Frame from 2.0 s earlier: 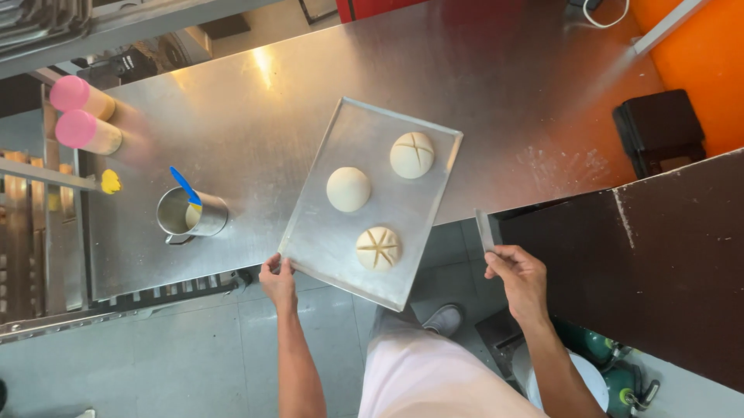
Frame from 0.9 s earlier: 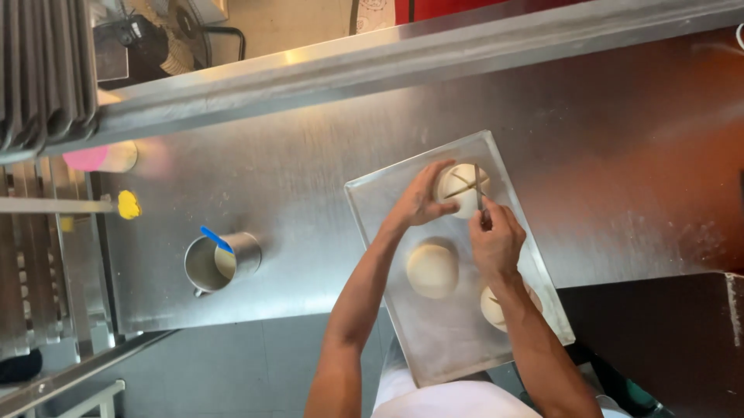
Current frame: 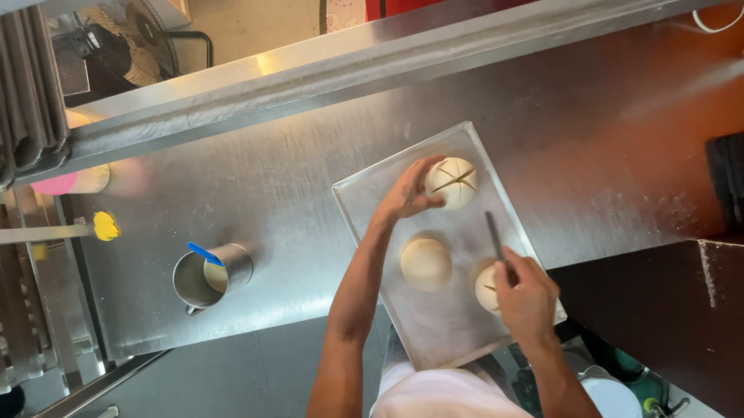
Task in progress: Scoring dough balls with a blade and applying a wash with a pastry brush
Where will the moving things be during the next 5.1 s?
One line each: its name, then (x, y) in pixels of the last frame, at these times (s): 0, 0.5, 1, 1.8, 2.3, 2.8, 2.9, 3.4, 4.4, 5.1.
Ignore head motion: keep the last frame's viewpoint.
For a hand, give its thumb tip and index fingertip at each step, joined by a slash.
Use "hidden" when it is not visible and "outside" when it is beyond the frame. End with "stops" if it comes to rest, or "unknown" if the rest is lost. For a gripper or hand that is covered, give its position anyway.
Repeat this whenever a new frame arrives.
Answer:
rectangular metal baking tray: (448, 246) (448, 246) (448, 246) (416, 239) (432, 256) (432, 256) (432, 256) (432, 256) (410, 238) (410, 231)
thin metal scoring blade: (495, 238) (469, 210) (492, 216) (592, 283) (567, 298) (528, 312) (525, 310) (524, 309) (501, 310) (402, 341)
left hand: (441, 203)/(443, 159) (446, 213)/(445, 159) (439, 212)/(433, 154) (334, 330)/(323, 326) (487, 343)/(461, 288) (493, 315)/(471, 272) (492, 315)/(471, 273) (492, 313)/(470, 273) (362, 314)/(353, 309) (415, 345)/(369, 313)
right hand: (498, 262)/(501, 247) (474, 231)/(476, 222) (501, 232)/(505, 227) (584, 306)/(583, 301) (571, 315)/(576, 317) (548, 321)/(544, 319) (546, 319)/(541, 318) (549, 318)/(546, 320) (517, 319)/(519, 316) (420, 333)/(416, 340)

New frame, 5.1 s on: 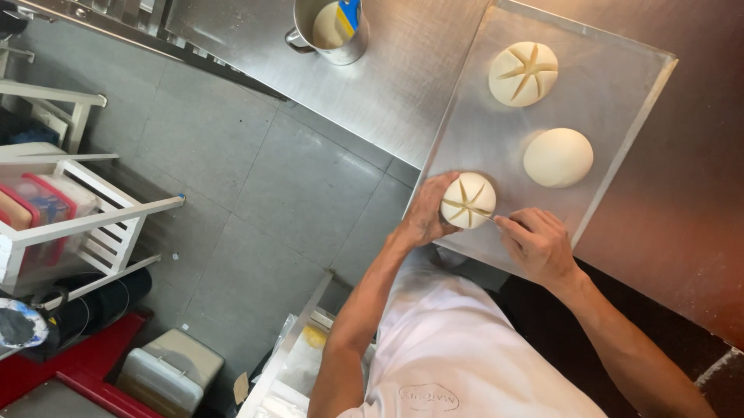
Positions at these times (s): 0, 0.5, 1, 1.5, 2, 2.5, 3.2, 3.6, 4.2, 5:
rectangular metal baking tray: (530, 142) (530, 142) (530, 142) (530, 142) (530, 142) (530, 142) (517, 154) (518, 144) (524, 150) (524, 150)
thin metal scoring blade: (485, 216) (479, 209) (520, 236) (489, 214) (547, 231) (559, 269) (583, 269) (551, 261) (594, 318) (602, 250)
left hand: (466, 233)/(460, 174) (465, 231)/(462, 174) (465, 232)/(462, 176) (466, 231)/(464, 173) (463, 233)/(458, 176) (404, 255)/(393, 240) (391, 188)/(384, 182) (388, 139)/(382, 138) (448, 210)/(463, 195) (571, 395)/(616, 385)
right hand: (511, 221)/(499, 224) (511, 220)/(504, 225) (543, 244)/(534, 244) (514, 218)/(514, 227) (570, 252)/(568, 251) (548, 287)/(549, 283) (557, 285)/(562, 285) (529, 275)/(532, 275) (570, 332)/(574, 331) (577, 275)/(584, 274)

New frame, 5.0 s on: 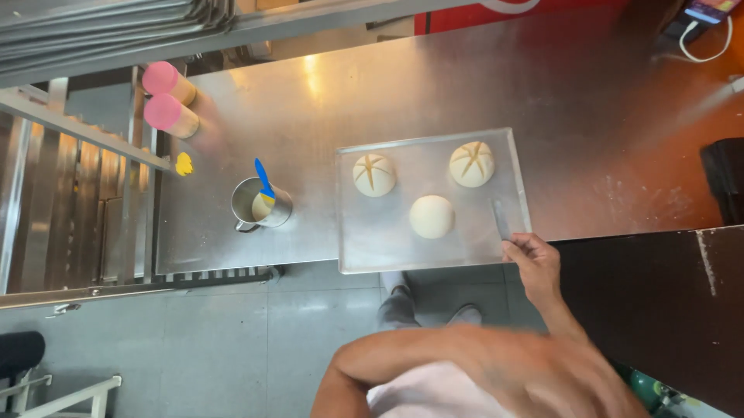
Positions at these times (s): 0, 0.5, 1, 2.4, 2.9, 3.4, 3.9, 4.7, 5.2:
thin metal scoring blade: (501, 219) (437, 210) (422, 194) (534, 273) (514, 248) (480, 198) (469, 182) (570, 244) (554, 271)
left hand: (504, 305)/(517, 277) (421, 228)/(414, 202) (424, 226)/(417, 202) (335, 264)/(337, 259) (451, 306)/(448, 304) (456, 212)/(454, 175) (459, 207)/(457, 175) (410, 198)/(400, 171) (373, 271)/(368, 262)
right hand: (503, 246)/(507, 242) (443, 229)/(441, 219) (430, 209)/(428, 204) (532, 299)/(533, 293) (510, 269)/(509, 267) (484, 213)/(486, 204) (474, 194)/(472, 187) (568, 270)/(575, 255) (554, 299)/(555, 295)

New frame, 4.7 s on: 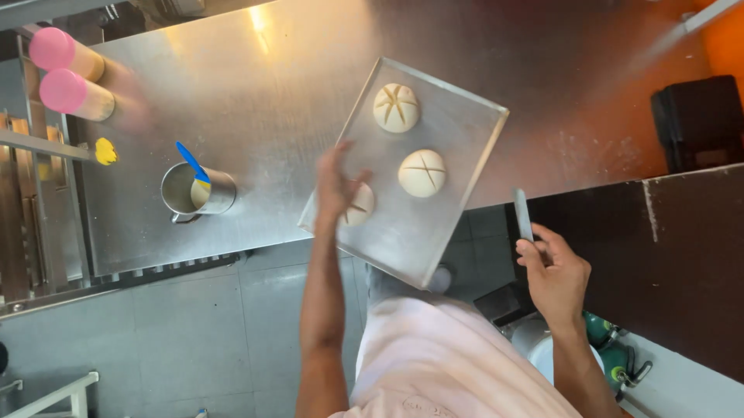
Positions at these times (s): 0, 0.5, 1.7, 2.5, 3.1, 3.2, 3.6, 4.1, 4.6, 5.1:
thin metal scoring blade: (523, 216) (510, 242) (479, 181) (441, 161) (417, 119) (417, 125) (482, 208) (519, 198) (477, 238) (450, 201)
left hand: (361, 175)/(347, 146) (334, 252)/(328, 244) (406, 171)/(394, 131) (410, 172)/(398, 131) (414, 162)/(407, 129) (414, 163)/(408, 130) (413, 175)/(407, 132) (364, 226)/(356, 214) (332, 266)/(328, 254) (387, 200)/(382, 141)
right hand: (521, 244)/(528, 227) (511, 271)/(512, 267) (470, 206)/(473, 202) (444, 181)/(447, 173) (422, 139)/(421, 129) (424, 144)/(423, 135) (485, 234)/(487, 220) (512, 221)/(516, 217) (478, 260)/(478, 257) (439, 223)/(445, 222)

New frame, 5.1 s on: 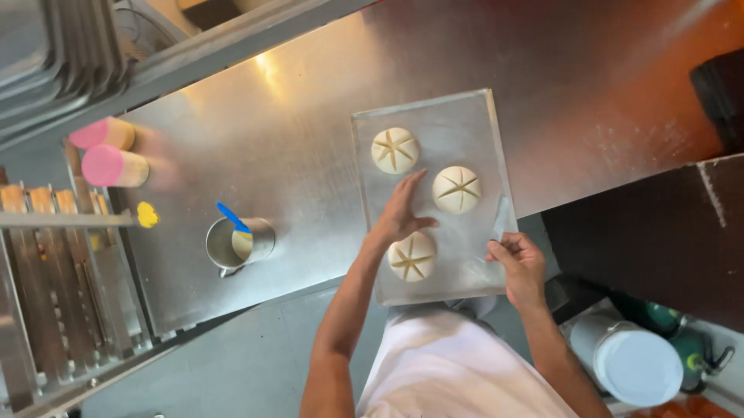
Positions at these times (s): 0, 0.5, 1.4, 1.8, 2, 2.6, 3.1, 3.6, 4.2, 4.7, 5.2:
rectangular metal baking tray: (435, 200) (435, 200) (435, 200) (435, 200) (435, 200) (435, 200) (435, 200) (424, 195) (425, 187) stops
thin metal scoring blade: (501, 219) (485, 206) (476, 205) (465, 194) (461, 184) (498, 237) (539, 258) (586, 247) (552, 208) (533, 191) (503, 202)
left hand: (434, 228)/(422, 170) (448, 217)/(444, 156) (449, 211)/(448, 157) (450, 207)/(447, 157) (448, 206)/(448, 157) (437, 211)/(442, 154) (430, 259)/(418, 221) (425, 302)/(435, 269) (402, 279)/(407, 250) (433, 240)/(399, 193) (444, 237)/(409, 186)
right hand: (493, 244)/(498, 241) (478, 229)/(486, 227) (474, 223)/(480, 223) (467, 210)/(469, 204) (463, 203)/(465, 196) (501, 250)/(507, 249) (536, 278)/(534, 277) (588, 270)/(585, 269) (546, 231)/(545, 232) (528, 218)/(532, 219) (508, 225)/(512, 222)

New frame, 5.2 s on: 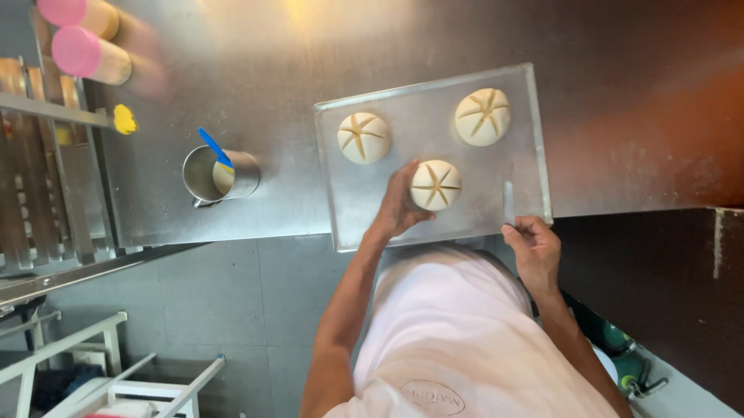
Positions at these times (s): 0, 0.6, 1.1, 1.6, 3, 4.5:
thin metal scoring blade: (508, 203) (458, 202) (436, 184) (469, 187) (452, 233) (472, 165)
left hand: (436, 223)/(414, 160) (429, 217)/(414, 162) (430, 213)/(414, 159) (429, 210)/(412, 159) (386, 212)/(379, 173) (457, 188)/(442, 146)
right hand: (506, 228)/(511, 226) (481, 212)/(478, 208) (466, 183)/(460, 188) (498, 191)/(492, 192) (465, 252)/(467, 246) (474, 184)/(476, 176)

